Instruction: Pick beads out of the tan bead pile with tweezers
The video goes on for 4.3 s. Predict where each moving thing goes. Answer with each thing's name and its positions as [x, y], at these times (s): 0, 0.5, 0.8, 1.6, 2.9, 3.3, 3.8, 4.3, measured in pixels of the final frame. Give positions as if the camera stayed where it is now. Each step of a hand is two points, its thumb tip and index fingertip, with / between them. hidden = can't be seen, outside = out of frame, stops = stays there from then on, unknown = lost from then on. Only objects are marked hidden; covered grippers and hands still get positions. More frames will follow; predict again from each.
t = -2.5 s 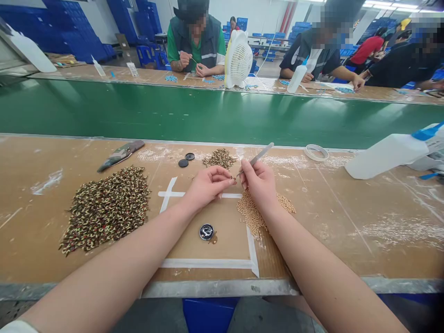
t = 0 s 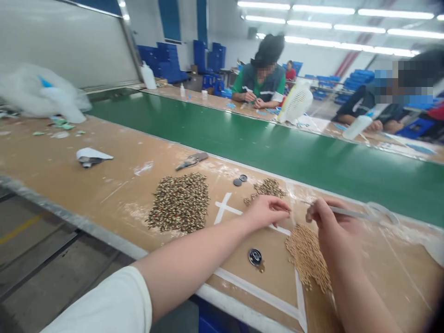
flattened dark and white glue tube: [192, 160] [192, 160] [193, 158] [319, 213] [313, 222] stops
small brown and gold ring piece: [289, 213] hidden hidden hidden [301, 211] stops
right hand: [318, 199]/[315, 207] [184, 162]/[178, 163] [185, 159]/[187, 159] [313, 213]/[308, 210] [310, 215]/[307, 213] [312, 215]/[308, 212] stops

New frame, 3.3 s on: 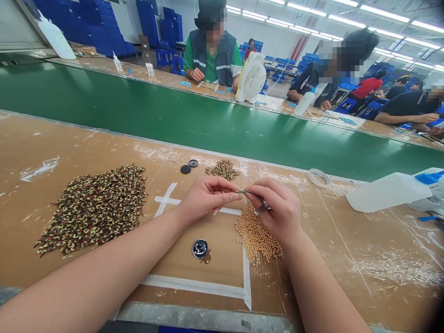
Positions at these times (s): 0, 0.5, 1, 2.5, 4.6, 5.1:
metal tweezers: hidden hidden hidden hidden [308, 185] [275, 184]
flattened dark and white glue tube: [258, 201] [258, 200] [258, 201] [265, 203] [103, 141] [105, 134]
small brown and gold ring piece: [240, 192] [239, 192] [239, 193] [242, 201] hidden hidden
left hand: [240, 197]/[238, 193] [240, 195]/[237, 187] [240, 196]/[236, 184] [235, 209]/[241, 203] [175, 150]/[173, 141] [117, 149]/[116, 151]
right hand: [250, 195]/[246, 193] [251, 195]/[245, 192] [252, 196]/[245, 192] [257, 200]/[254, 198] [332, 176]/[296, 171] [272, 176]/[268, 186]

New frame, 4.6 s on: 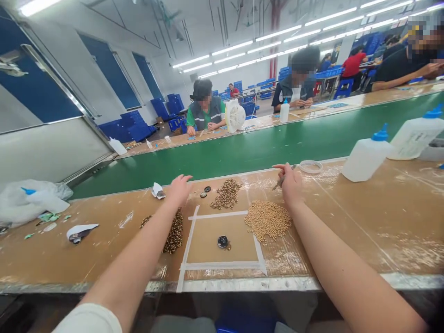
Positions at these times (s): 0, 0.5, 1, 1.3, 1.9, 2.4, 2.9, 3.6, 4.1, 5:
metal tweezers: [283, 176] [267, 184] [267, 183] [267, 182] [267, 182] [269, 181] [261, 182] [249, 201] [250, 199] [253, 189]
flattened dark and white glue tube: [158, 191] [157, 187] hidden hidden hidden [149, 203] stops
left hand: [194, 183]/[193, 179] [163, 195]/[163, 196] unknown
right hand: [290, 164]/[274, 169] [261, 178]/[265, 187] [258, 184]/[264, 188] [259, 184]/[264, 188] [258, 185]/[264, 190] [261, 183]/[264, 187] [254, 183]/[256, 187] [243, 207]/[247, 210] [243, 205]/[247, 209] [245, 190]/[246, 194]

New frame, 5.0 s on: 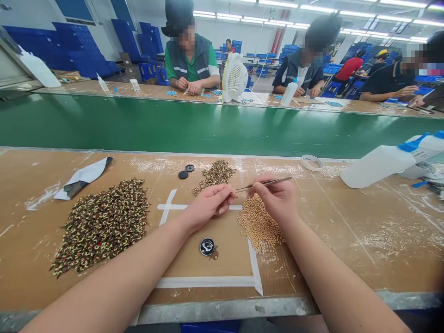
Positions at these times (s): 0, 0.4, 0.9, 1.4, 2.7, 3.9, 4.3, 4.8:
metal tweezers: [264, 184] [260, 184] [259, 182] [256, 184] [255, 184] [226, 225] [232, 215] [258, 183]
tan bead: hidden hidden hidden hidden hidden hidden [212, 238] [239, 192]
left hand: [232, 187]/[235, 199] [232, 186]/[231, 200] [231, 186]/[223, 203] [234, 192]/[224, 209] [235, 189]/[227, 206] [231, 188]/[231, 188] [233, 189]/[233, 190] [236, 195]/[236, 192]
right hand: [252, 184]/[251, 189] [249, 184]/[248, 190] [254, 180]/[250, 184] [252, 182]/[247, 187] [252, 180]/[249, 188] [213, 235]/[219, 240] [222, 218]/[226, 226] [255, 176]/[256, 186]

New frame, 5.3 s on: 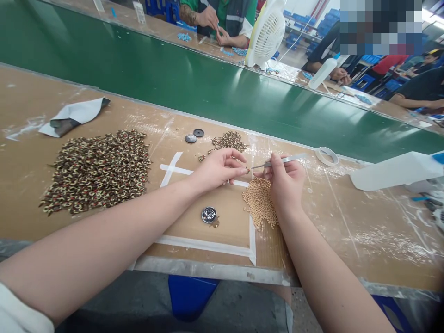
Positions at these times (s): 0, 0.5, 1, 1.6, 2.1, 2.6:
metal tweezers: [277, 162] [276, 162] [276, 162] [278, 163] [263, 170] [286, 168]
small brown and gold ring piece: [248, 169] [248, 168] [246, 167] [236, 170] hidden hidden
left hand: [248, 171]/[245, 164] [248, 171]/[240, 163] [245, 168]/[226, 164] [234, 171]/[230, 169] [240, 169]/[237, 164] [251, 162]/[250, 176]
right hand: [274, 154]/[269, 166] [273, 154]/[267, 166] [273, 155]/[266, 167] [267, 158]/[266, 172] [251, 171]/[255, 183] [274, 165]/[269, 172]

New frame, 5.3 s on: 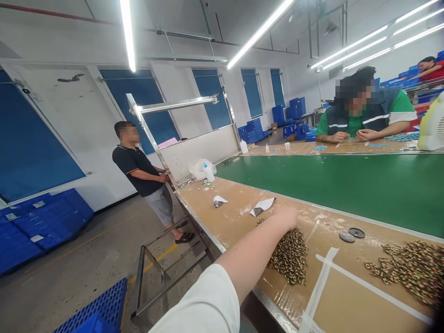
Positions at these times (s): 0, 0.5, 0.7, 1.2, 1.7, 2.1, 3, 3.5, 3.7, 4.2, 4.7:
left hand: [302, 231]/[295, 223] [317, 218]/[311, 218] [359, 220]/[351, 220] [398, 234]/[387, 237] unknown

